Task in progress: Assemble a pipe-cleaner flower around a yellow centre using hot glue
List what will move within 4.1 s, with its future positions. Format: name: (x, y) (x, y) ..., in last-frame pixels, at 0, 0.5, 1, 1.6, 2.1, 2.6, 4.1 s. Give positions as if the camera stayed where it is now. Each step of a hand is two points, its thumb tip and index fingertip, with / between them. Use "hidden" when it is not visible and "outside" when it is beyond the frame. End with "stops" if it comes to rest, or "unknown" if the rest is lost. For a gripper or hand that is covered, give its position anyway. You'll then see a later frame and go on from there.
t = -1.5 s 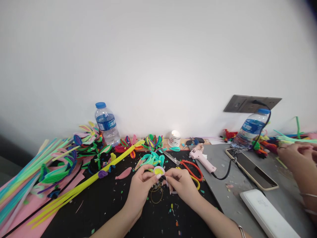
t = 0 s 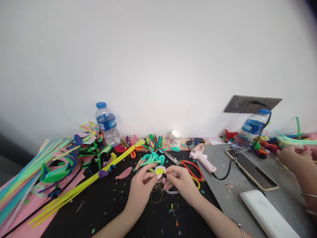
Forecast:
yellow and white pipe-cleaner flower centre: (160, 171) (162, 169) (165, 164) (161, 176) (160, 179) stops
left hand: (160, 174)/(157, 166) (160, 174)/(157, 162) (152, 164)/(149, 159) (162, 177)/(161, 168) (162, 179)/(161, 169) (161, 181)/(161, 172) (162, 178)/(158, 173)
right hand: (163, 174)/(162, 176) (165, 173)/(164, 174) (169, 168)/(169, 170) (165, 179)/(165, 182) (165, 183)/(164, 185) (169, 184)/(165, 184) (175, 163)/(172, 168)

